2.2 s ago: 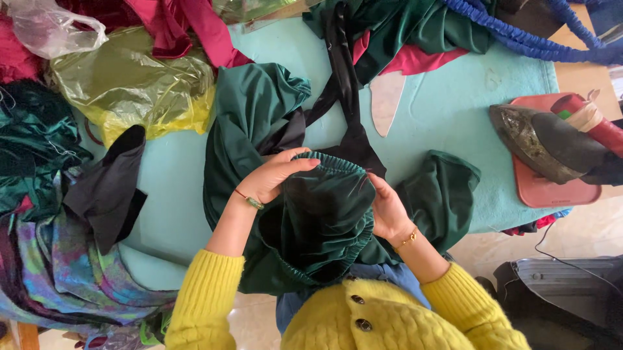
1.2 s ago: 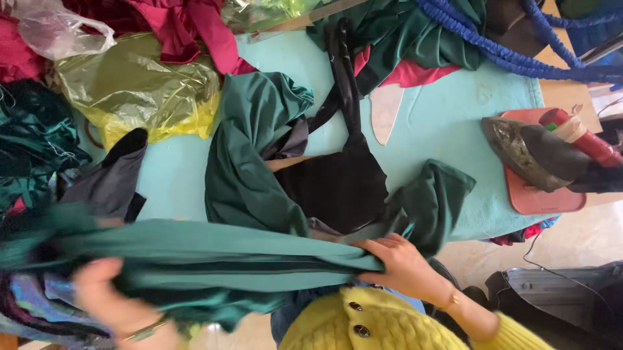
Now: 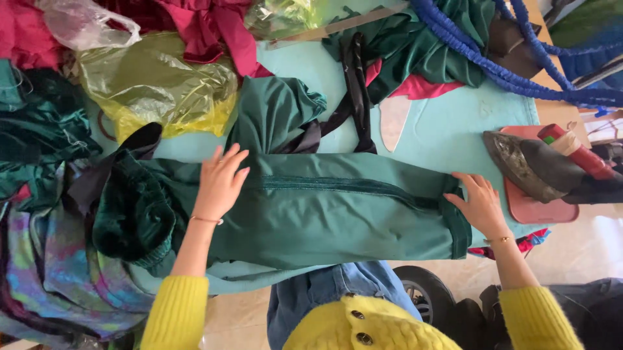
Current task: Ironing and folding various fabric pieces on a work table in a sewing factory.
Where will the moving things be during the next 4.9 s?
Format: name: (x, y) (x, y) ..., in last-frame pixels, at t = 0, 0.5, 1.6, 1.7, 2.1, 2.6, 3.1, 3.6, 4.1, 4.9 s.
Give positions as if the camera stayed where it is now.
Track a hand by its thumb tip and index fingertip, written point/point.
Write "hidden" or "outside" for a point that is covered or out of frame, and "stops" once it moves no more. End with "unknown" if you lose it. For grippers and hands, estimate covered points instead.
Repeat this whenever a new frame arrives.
dark green velvet garment: (277, 209) (282, 205) (282, 179) (275, 213) (267, 217) (272, 213) (268, 237) (258, 263) (274, 231) (255, 231)
left hand: (247, 171)/(248, 154) (271, 163)/(272, 160) unknown
right hand: (446, 196)/(453, 175) (450, 185)/(458, 191) (560, 173)/(551, 177) (459, 237)/(452, 233) (416, 179)/(408, 176) (410, 149)/(407, 152) (427, 201)/(421, 186) (530, 259)/(520, 253) (422, 162)/(419, 161) (336, 203)/(335, 173)

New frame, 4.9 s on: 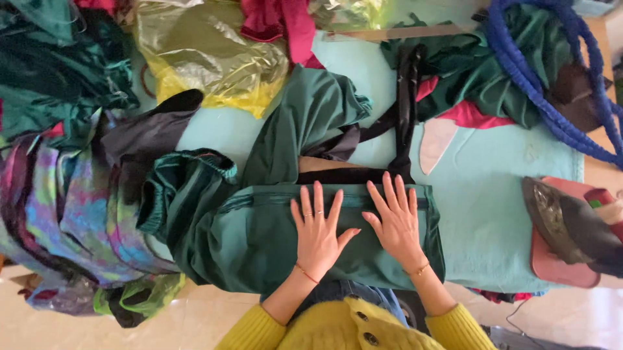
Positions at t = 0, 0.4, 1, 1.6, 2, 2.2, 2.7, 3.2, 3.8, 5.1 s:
black pressing cloth: (151, 131) (151, 131) (148, 128) (218, 182) (381, 247) (471, 295) (438, 305) (391, 305) (360, 236) (357, 241)
left hand: (357, 228)/(339, 191) (301, 201)/(275, 185) (122, 144)/(115, 148) (215, 229)/(282, 215) (371, 296)/(359, 279) (398, 322)/(401, 302) (441, 309)/(440, 290) (301, 312)/(294, 309) (285, 195)/(281, 185) (378, 231)/(370, 198)
right hand: (363, 212)/(369, 182) (363, 213)/(368, 182) (437, 230)/(450, 204) (385, 243)/(417, 192) (463, 291)/(456, 278) outside (437, 300)/(427, 292) (541, 331)/(531, 333) (445, 189)/(449, 176) (572, 219)/(599, 210)

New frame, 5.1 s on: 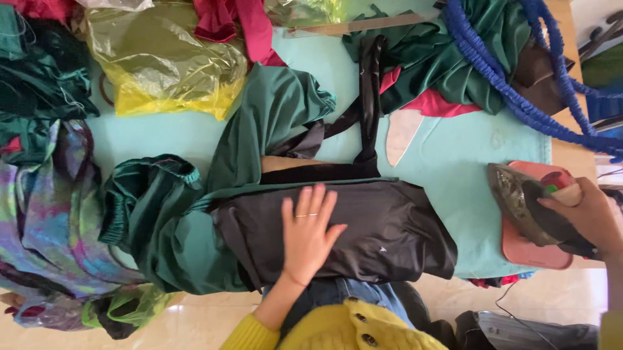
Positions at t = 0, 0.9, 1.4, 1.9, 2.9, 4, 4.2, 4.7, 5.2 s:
steam iron with red handle: (547, 206) (305, 214) (405, 227) (300, 214) (453, 261) (384, 219) (401, 227) (382, 224) (356, 222)
left hand: (344, 227)/(332, 195) (223, 216)/(227, 191) (223, 213)/(229, 191) (195, 211)/(220, 189) (277, 193)/(268, 196) (304, 233)/(299, 211) (300, 240)/(294, 214) (286, 238)/(283, 217) (260, 235)/(251, 219)
right hand: (538, 203)/(564, 193) (275, 215)/(297, 198) (393, 225)/(415, 210) (268, 215)/(286, 197) (446, 259)/(461, 244) (363, 226)/(384, 207) (384, 228)/(408, 215) (362, 229)/(389, 219) (337, 232)/(360, 213)

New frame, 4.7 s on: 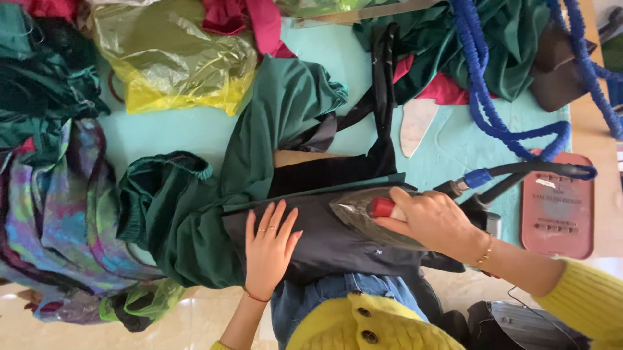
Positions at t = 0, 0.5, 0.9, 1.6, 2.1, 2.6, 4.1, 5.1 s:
dark green velvet garment: (204, 214) (204, 214) (204, 214) (204, 214) (204, 214) (271, 227) (256, 221) (280, 239)
black pressing cloth: (331, 238) (331, 238) (331, 238) (348, 236) (306, 261) (65, 147) (102, 131) (102, 131)
steam iron with red handle: (397, 217) (366, 216) (425, 220) (574, 206) (556, 207) stops
left hand: (300, 232)/(296, 211) (274, 230)/(264, 214) (321, 208)/(316, 193) (356, 209)/(355, 214) (371, 296)/(367, 270) outside (331, 238)/(330, 200) (271, 214)/(261, 219)
right hand: (377, 222)/(405, 211) (351, 226)/(374, 206) (407, 229)/(425, 206) (585, 180)/(600, 184) (415, 195)/(415, 172) (384, 192)/(386, 173) (378, 192)/(375, 196) (429, 238)/(430, 226)

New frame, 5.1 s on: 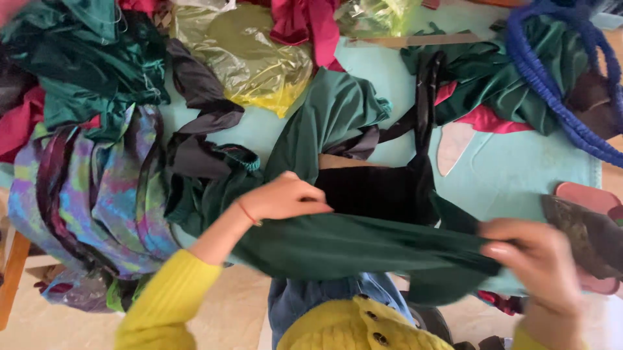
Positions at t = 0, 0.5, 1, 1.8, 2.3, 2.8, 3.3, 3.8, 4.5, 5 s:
dark green velvet garment: (321, 238) (332, 221) (312, 191) (315, 192) (311, 194) (277, 276) (338, 226) (355, 223) (336, 220) (336, 220)
black pressing cloth: (200, 115) (200, 115) (200, 115) (200, 115) (200, 115) (200, 115) (200, 115) (200, 115) (200, 115) (193, 95)
left hand: (329, 209)/(315, 214) (242, 180)/(237, 178) (214, 226)/(218, 230) (289, 179)/(290, 175) (220, 187)/(211, 173) (221, 261)/(201, 245) (324, 177)/(308, 173) (365, 211)/(359, 173) (296, 159)/(295, 145) (189, 107)/(189, 117)
right hand: (481, 249)/(481, 238) (559, 245)/(562, 239) (508, 207)/(507, 209) (507, 221)/(514, 215) (528, 212)/(524, 206) unknown

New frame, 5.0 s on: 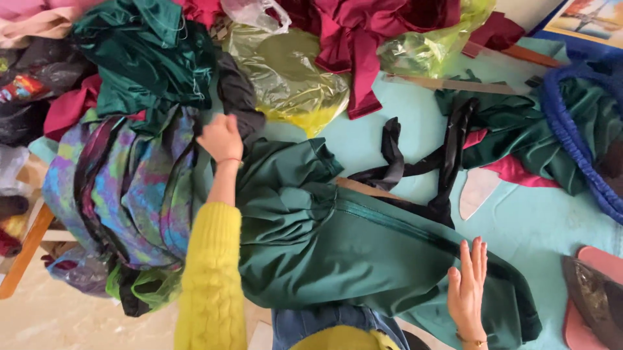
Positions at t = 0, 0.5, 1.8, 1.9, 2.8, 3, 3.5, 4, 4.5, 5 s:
black pressing cloth: (237, 107) (289, 53) (417, 328) (409, 307) (385, 256) (379, 260) stops
steam iron with red handle: (598, 297) (598, 297) (598, 297) (598, 297) (598, 297) (598, 297) outside (488, 283) (370, 218) (432, 250)
left hand: (228, 116)/(225, 125) (327, 120)/(318, 119) (353, 280)/(341, 280) (350, 271)/(339, 268) (369, 243)/(362, 208) (396, 260)/(389, 222) (405, 252)/(391, 220) (365, 233)/(351, 206) (320, 230)/(309, 206) (320, 229)/(311, 206)
right hand: (453, 269)/(464, 243) (439, 248)/(469, 213) (512, 338)/(483, 320) (507, 308)/(481, 295) (415, 261)/(423, 230) (510, 270)/(540, 255) outside (477, 277)/(475, 266) (330, 206)/(352, 199) (415, 245)/(435, 235)

